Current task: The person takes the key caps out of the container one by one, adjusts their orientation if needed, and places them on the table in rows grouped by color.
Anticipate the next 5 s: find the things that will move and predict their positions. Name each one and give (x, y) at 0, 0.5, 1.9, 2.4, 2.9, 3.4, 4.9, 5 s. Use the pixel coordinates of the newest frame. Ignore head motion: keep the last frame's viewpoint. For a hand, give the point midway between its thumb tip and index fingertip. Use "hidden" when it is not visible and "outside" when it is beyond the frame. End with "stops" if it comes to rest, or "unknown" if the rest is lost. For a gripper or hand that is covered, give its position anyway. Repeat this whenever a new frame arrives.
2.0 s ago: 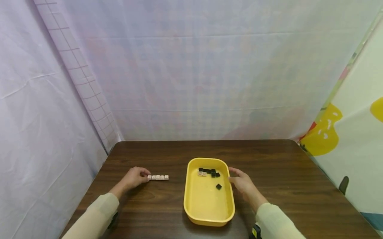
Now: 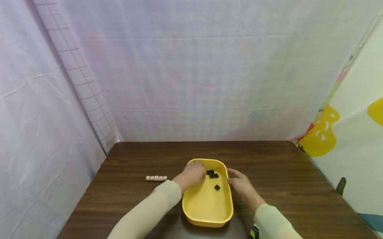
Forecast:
white key cap: hidden hidden (207, 173) (197, 167) (176, 165) (153, 167) (144, 178) (144, 178)
left hand: (209, 176) (209, 178) (215, 171) (204, 165) (183, 164) (161, 166) (151, 173) (152, 169)

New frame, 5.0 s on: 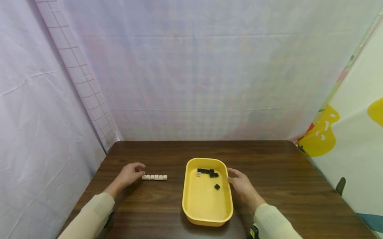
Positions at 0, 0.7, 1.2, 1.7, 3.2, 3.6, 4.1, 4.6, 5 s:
white key cap: (198, 174) (198, 174) hidden hidden hidden (202, 170) (176, 164) (137, 170) (138, 178)
left hand: (152, 168) (199, 165) (207, 170) (205, 176) (214, 172) (210, 168) (184, 163) (147, 169) (146, 177)

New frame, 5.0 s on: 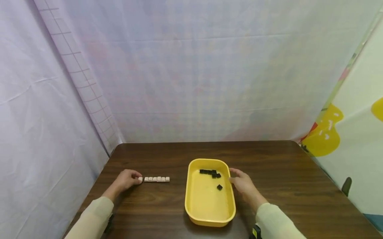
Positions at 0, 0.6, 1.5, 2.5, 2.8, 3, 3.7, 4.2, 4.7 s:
black key cap: (220, 187) (220, 187) (220, 187) (217, 189) (217, 189) (217, 186) (207, 176) (200, 168) (173, 175)
left hand: (149, 178) (150, 177) (190, 162) (222, 186) (223, 187) (223, 185) (221, 177) (208, 168) (180, 174)

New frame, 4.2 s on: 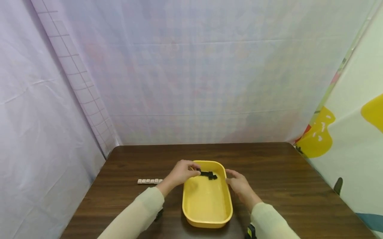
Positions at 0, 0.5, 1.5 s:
black key cap: (198, 170) (171, 177) (165, 195)
left hand: (206, 170) (178, 176) (172, 195)

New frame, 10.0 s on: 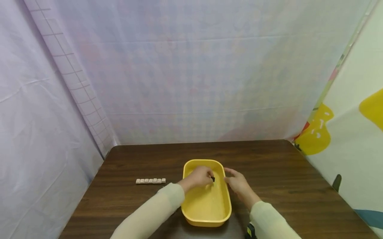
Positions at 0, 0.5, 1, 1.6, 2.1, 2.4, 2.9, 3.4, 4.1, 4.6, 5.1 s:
black key cap: (212, 179) (209, 176) (205, 173) (190, 170) (167, 175) (156, 183) (154, 192) (155, 194) (155, 194) hidden hidden
left hand: (217, 178) (215, 175) (212, 172) (197, 169) (175, 173) (163, 182) (161, 192) (162, 193) (169, 179) (203, 165) (216, 169)

